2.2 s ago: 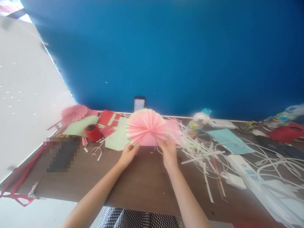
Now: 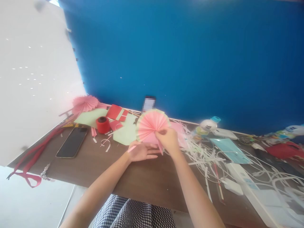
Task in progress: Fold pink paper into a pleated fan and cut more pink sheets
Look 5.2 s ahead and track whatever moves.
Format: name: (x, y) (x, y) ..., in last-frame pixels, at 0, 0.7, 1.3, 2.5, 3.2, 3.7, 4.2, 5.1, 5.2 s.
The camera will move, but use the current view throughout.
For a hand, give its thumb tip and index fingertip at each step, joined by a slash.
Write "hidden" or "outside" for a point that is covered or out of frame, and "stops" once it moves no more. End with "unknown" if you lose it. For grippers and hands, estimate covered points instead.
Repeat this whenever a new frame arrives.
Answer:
pink pleated paper fan with green rim: (153, 127) (151, 130) (152, 141) (150, 150) (150, 152) stops
left hand: (141, 143)/(157, 145) (139, 137)/(156, 150) (141, 145)/(148, 157) (138, 140)/(139, 133) (143, 137)/(142, 139) (144, 141)/(144, 138) (142, 137)/(142, 140) (140, 138)/(140, 137) (140, 138)/(140, 138)
right hand: (157, 132)/(157, 134) (157, 132)/(156, 134) (157, 148)/(153, 148) (158, 143)/(156, 138) (146, 138)/(146, 135) (145, 140)/(154, 139) (145, 135)/(147, 139) (144, 137)/(144, 137) (145, 137)/(145, 137)

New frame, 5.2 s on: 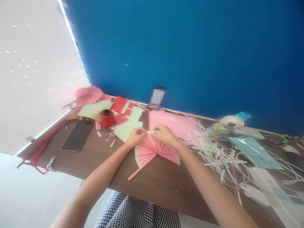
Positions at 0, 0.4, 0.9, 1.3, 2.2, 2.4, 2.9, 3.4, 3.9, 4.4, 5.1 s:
pink pleated paper fan with green rim: (156, 151) (155, 151) (155, 152) (155, 153) (152, 148) (153, 147) (154, 145) (157, 155) (159, 156) (158, 155) (156, 156)
left hand: (147, 134)/(147, 134) (149, 134)/(148, 133) (148, 136)/(148, 134) (150, 135)/(150, 134) (140, 136)/(143, 135) (141, 146)/(145, 148) (137, 151)/(133, 146) (135, 152)/(132, 152) (138, 152)/(140, 151) (136, 151)/(140, 149) (151, 176)/(147, 174)
right hand: (153, 134)/(153, 133) (150, 134)/(151, 134) (151, 134)/(151, 131) (153, 134)/(151, 134) (165, 155)/(163, 156) (164, 154)/(161, 156) (160, 136)/(154, 133) (149, 133)/(151, 134) (154, 135)/(157, 135) (166, 154)/(160, 148) (161, 166)/(158, 154)

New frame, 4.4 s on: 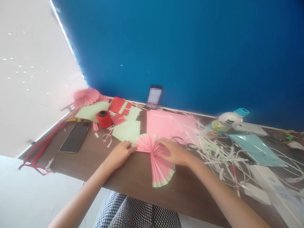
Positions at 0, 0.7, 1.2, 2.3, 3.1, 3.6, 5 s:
pink pleated paper fan with green rim: (154, 155) (152, 155) (153, 155) (151, 150) (150, 149) (150, 144) (155, 155)
left hand: (132, 151)/(136, 149) (147, 175)/(143, 173) (141, 172)/(142, 173) (139, 158)/(140, 147) (136, 146)/(140, 145) (135, 134)/(138, 133) (142, 134)/(143, 137)
right hand: (161, 153)/(156, 147) (157, 165)/(155, 153) (158, 163)/(155, 153) (158, 161)/(153, 149) (168, 145)/(165, 140) (167, 139)/(167, 135) (171, 135)/(166, 132)

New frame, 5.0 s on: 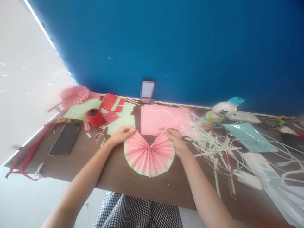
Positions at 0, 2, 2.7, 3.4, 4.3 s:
pink pleated paper fan with green rim: (150, 151) (149, 150) (145, 144) (133, 136) (133, 133)
left hand: (135, 130)/(136, 133) (145, 126)/(145, 126) (140, 125)/(144, 126) (147, 123)/(149, 128) (146, 130)/(148, 132)
right hand: (165, 130)/(160, 127) (167, 132)/(165, 130) (162, 130)/(169, 124) (154, 142)/(152, 144) (153, 145)/(154, 150)

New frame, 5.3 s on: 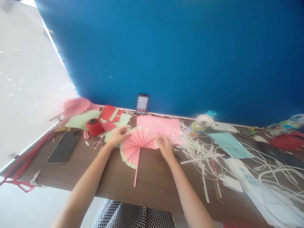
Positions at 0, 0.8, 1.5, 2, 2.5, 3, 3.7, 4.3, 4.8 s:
pink pleated paper fan with green rim: (138, 145) (150, 129) (149, 128) (148, 124) (148, 123) (150, 122) (129, 118) (113, 115) (113, 115)
left hand: (131, 134)/(131, 128) (138, 139)/(138, 134) (136, 137)/(135, 132) (137, 135)/(136, 132) (137, 135)/(137, 136) (136, 135)/(138, 133) unknown
right hand: (156, 138)/(156, 134) (168, 136)/(168, 134) (164, 138)/(165, 138) (157, 140)/(171, 129) (159, 139)/(174, 129) (162, 138)/(164, 136) (158, 140)/(161, 135) (157, 141)/(159, 135) (157, 141)/(158, 136)

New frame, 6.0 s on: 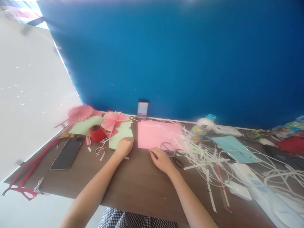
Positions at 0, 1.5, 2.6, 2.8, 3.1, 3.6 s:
left hand: (131, 141)/(133, 143) (128, 140)/(128, 142) (131, 139)/(126, 146) (131, 138)/(126, 144) stops
right hand: (152, 153)/(148, 153) (151, 154)/(148, 156) (155, 139)/(155, 135) (148, 118)/(151, 115) (143, 111)/(147, 113) (146, 117)/(149, 112)

